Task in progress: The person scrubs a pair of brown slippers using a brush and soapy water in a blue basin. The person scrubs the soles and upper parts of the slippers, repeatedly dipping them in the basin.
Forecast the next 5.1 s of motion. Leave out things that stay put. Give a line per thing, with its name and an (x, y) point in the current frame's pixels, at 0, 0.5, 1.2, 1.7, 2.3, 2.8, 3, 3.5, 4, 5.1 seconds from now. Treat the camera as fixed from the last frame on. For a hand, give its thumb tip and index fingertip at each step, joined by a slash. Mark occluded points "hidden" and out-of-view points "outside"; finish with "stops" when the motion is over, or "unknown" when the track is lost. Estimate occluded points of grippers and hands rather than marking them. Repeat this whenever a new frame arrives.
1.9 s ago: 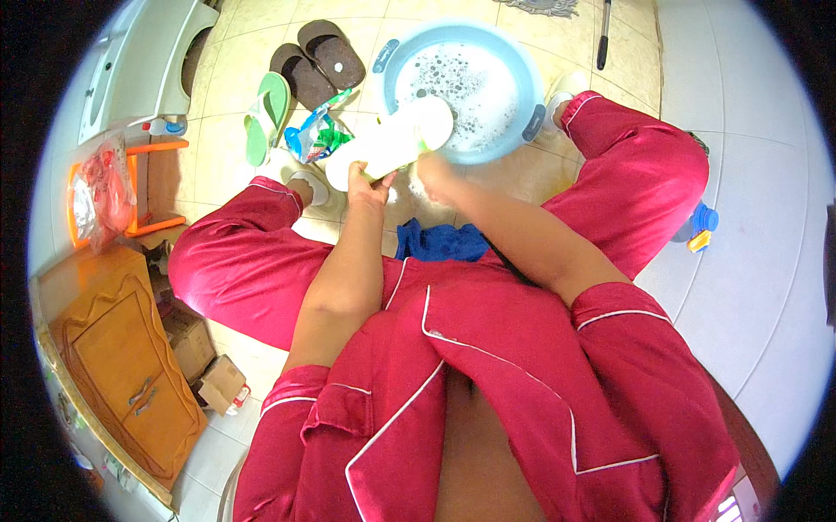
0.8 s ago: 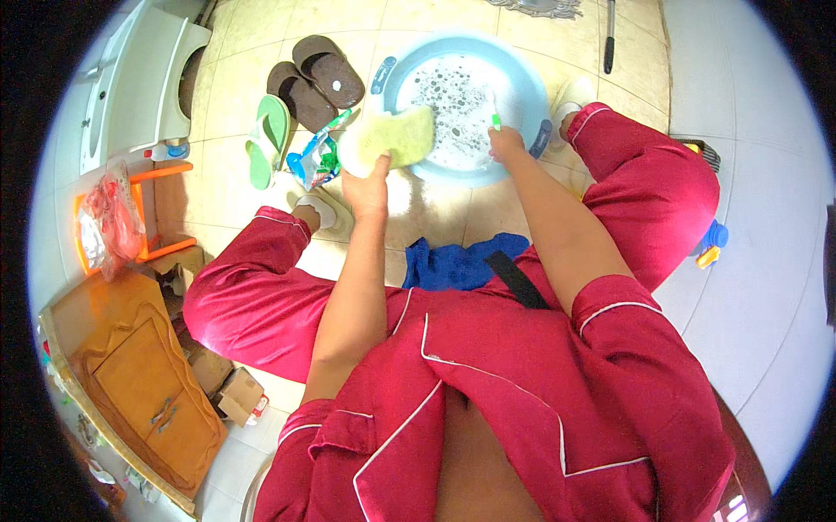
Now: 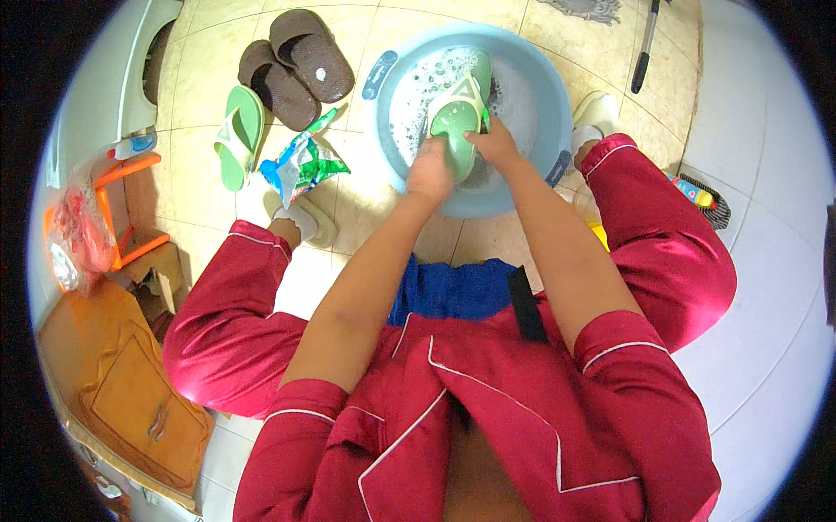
green flip-flop: (458, 120) (454, 113) (453, 127) (451, 143) (453, 156) (460, 145) (459, 147) (449, 164) (434, 151) (448, 106)
green and white toothbrush: (485, 117) hidden hidden hidden hidden hidden hidden hidden (490, 151) (515, 109)
left hand: (448, 169)/(443, 143) (447, 138)/(424, 145) (449, 131)/(424, 143) (438, 137)/(423, 145) (418, 107)/(414, 118) (430, 112)/(410, 115) (429, 125)/(423, 133) (391, 87)/(416, 94) (356, 90)/(352, 97) (416, 151)/(424, 146)
right hand: (466, 134)/(480, 118) (462, 136)/(466, 138) (460, 125)/(466, 127) (450, 133)/(467, 143) (457, 147)/(460, 158) (462, 135)/(483, 131) (457, 125)/(475, 128) (441, 167)/(437, 189) (485, 135)/(468, 146) (479, 112)/(472, 97)

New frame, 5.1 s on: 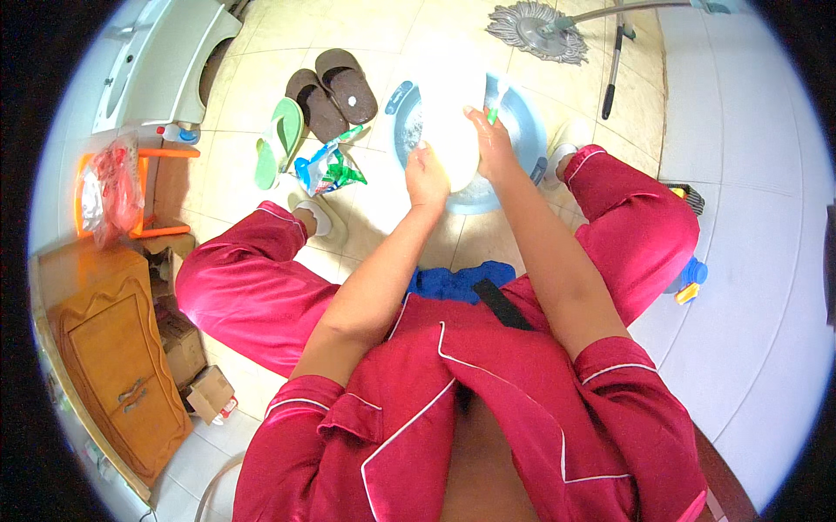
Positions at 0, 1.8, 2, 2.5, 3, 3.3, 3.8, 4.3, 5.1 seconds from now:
green flip-flop: (448, 111) (452, 119) (457, 109) (437, 98) (452, 87) (457, 100) (425, 12) (454, 36) (454, 36)
green flip-flop: (278, 142) (271, 138) (275, 137) (273, 104) (347, 62) (426, 67) (409, 48) (414, 42) (414, 42)
green and white toothbrush: (495, 110) (489, 106) (494, 103) (474, 88) (501, 86) (484, 92) (431, 16) (468, 18) (519, 116)
brown slipper: (316, 106) (316, 106) (316, 106) (316, 106) (316, 106) (316, 106) (316, 106) (308, 100) (419, 131)
brown slipper with white spot: (346, 86) (346, 86) (346, 86) (346, 86) (346, 86) (346, 86) (346, 86) (347, 88) (475, 125)
left hand: (424, 143)/(431, 147) (295, 132)/(277, 144) (272, 142)/(244, 145) (265, 111)/(262, 104) (339, 70)/(335, 58) (440, 84)/(430, 73) (424, 31)/(421, 23) (335, 86)/(319, 104) (447, 105)/(435, 113)
right hand: (469, 110)/(465, 105) (466, 117)/(464, 110) (469, 113)/(468, 105) (452, 100)/(448, 94) (468, 93)/(475, 78) (452, 100)/(480, 76) (434, 33)/(431, 7) (471, 28)/(466, 17) (495, 121)/(509, 120)

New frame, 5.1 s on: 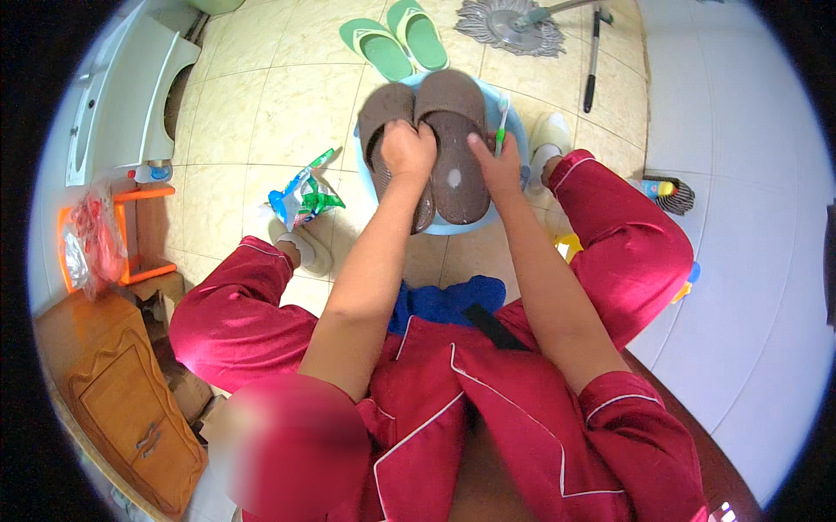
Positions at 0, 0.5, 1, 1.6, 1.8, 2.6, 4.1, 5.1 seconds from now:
green and white toothbrush: (502, 130) (485, 133) (436, 130) (498, 115) (484, 133) (497, 135) (497, 135) hidden
brown slipper: (395, 157) (420, 181) (424, 173) (430, 168) (424, 175) (421, 170) (404, 203) (399, 193)
brown slipper with white spot: (455, 146) (470, 163) (459, 150) stops
light blue scrub brush: hidden hidden hidden hidden hidden hidden (485, 165) (448, 151)
left hand: (423, 123)/(410, 132) (444, 176)/(428, 154) (447, 186)/(437, 171) (446, 169)/(425, 146) (434, 181)/(418, 161) (417, 184)/(376, 169) (395, 203)/(381, 215) (397, 203)/(382, 215)
right hand: (475, 138)/(491, 134) (483, 163)/(491, 154) (446, 176)/(450, 171) (496, 147)/(499, 149) (478, 155)/(472, 147) (468, 144)/(454, 153) (506, 192)/(510, 190) (472, 174)/(474, 174)

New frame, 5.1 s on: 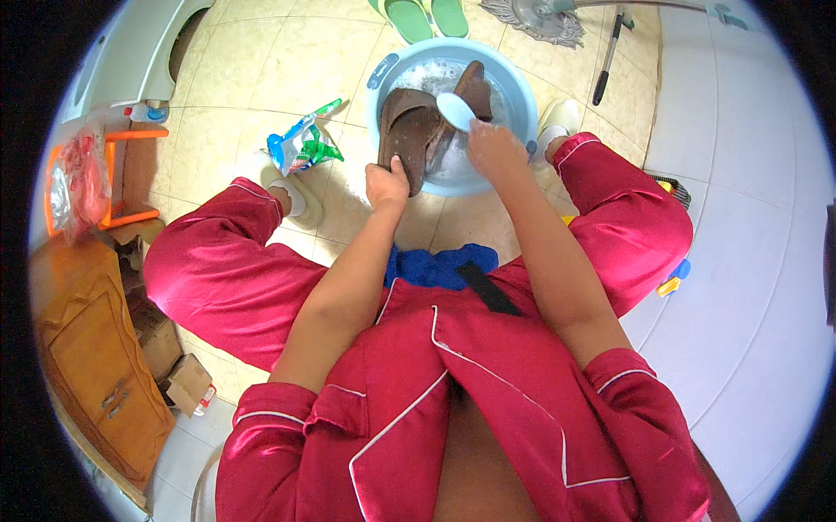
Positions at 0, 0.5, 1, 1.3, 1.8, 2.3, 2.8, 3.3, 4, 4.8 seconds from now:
light blue scrub brush: (456, 112) (431, 109) (450, 83) (437, 152) (424, 119) (430, 159) (425, 94) (439, 179) (427, 117) (420, 128)
left hand: (397, 159)/(380, 171) (395, 168)/(376, 177) (407, 172)/(391, 184) (407, 166)/(410, 175) (414, 174)/(411, 178) (410, 171)/(407, 177) (410, 176)/(406, 181) (410, 170)/(405, 176) (412, 174)/(407, 179) (421, 188)/(409, 181)
right hand: (477, 136)/(479, 138) (444, 123)/(445, 126) (454, 119)/(458, 112) (448, 186)/(452, 165) (423, 130)/(422, 132) (445, 179)/(440, 176) (427, 116)/(429, 121) (455, 202)/(452, 194) (428, 132)/(429, 134) (434, 143)/(432, 141)

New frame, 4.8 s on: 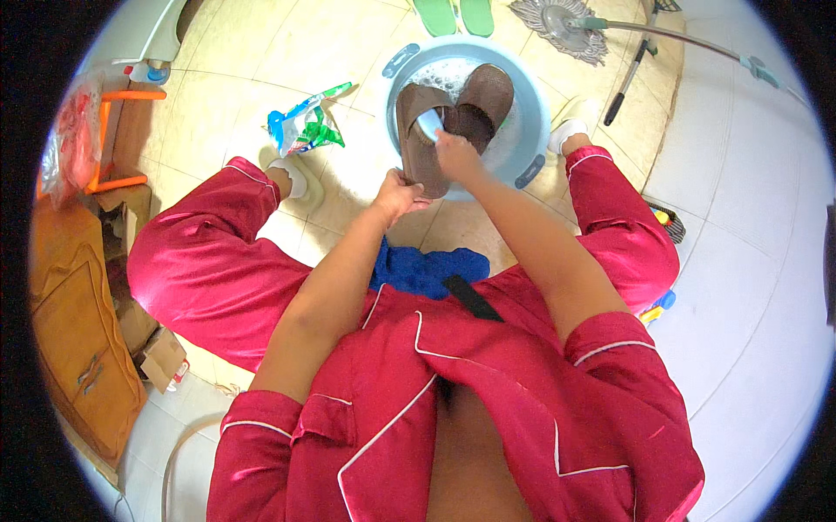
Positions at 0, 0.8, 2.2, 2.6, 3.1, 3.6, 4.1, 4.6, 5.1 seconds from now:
light blue scrub brush: (430, 124) (449, 189) (422, 161) (431, 116) (440, 114) (441, 148) (444, 109) (429, 178) (425, 137)
left hand: (423, 186)/(410, 176) (423, 179)/(420, 176) (421, 187)/(413, 176) (421, 182)/(410, 176) (423, 182)/(412, 174) (424, 178)/(419, 172) (423, 183)/(414, 174) (420, 183)/(412, 172) (391, 181)/(386, 178)
right hand: (442, 142)/(439, 139) (465, 217)/(462, 200) (437, 189)/(436, 173) (432, 126)/(434, 124) (448, 135)/(449, 131) (450, 170)/(449, 162) (441, 121)/(442, 122) (450, 202)/(444, 184) (440, 159)/(436, 147)

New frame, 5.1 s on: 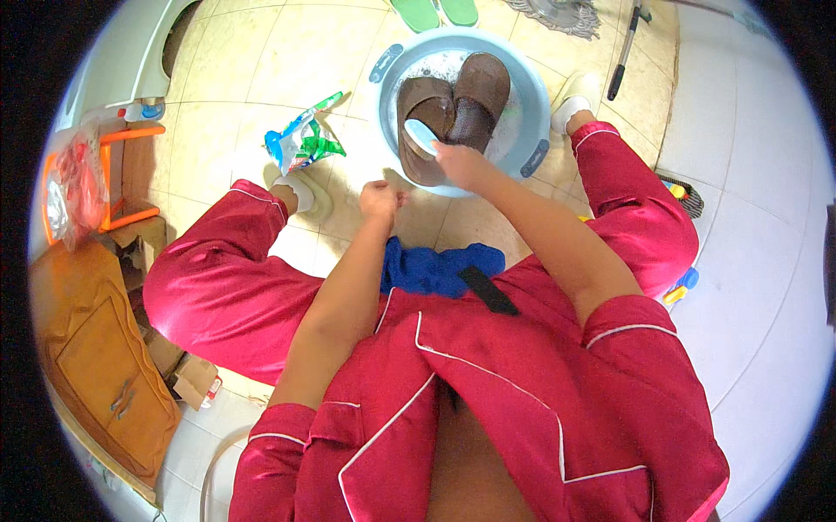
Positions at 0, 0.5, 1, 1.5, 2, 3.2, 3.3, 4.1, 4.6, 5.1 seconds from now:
brown slipper: (425, 130) (426, 132) (422, 127) (423, 129) (428, 125) (416, 156) (414, 160) (420, 167) (417, 163) (412, 170)
light blue scrub brush: (422, 136) (439, 100) (446, 179) (436, 104) (427, 163) (440, 111) (431, 119) (434, 110) (422, 120) (446, 115)
left hand: (396, 184)/(390, 182) (420, 169)/(394, 156) (417, 164)/(397, 148) (424, 176)/(396, 155) (427, 177)/(398, 151) (412, 162)/(410, 166) (409, 166)/(412, 171) (414, 151)/(399, 163) (412, 149)/(394, 162) (402, 155)/(393, 164)
right hand: (440, 157)/(435, 145) (439, 108)/(442, 110) (463, 202)/(458, 182) (436, 116)/(439, 111) (450, 184)/(443, 166) (462, 142)/(462, 132) (453, 146)/(454, 137) (453, 128)/(451, 127) (438, 136)/(437, 121) (451, 141)/(459, 129)

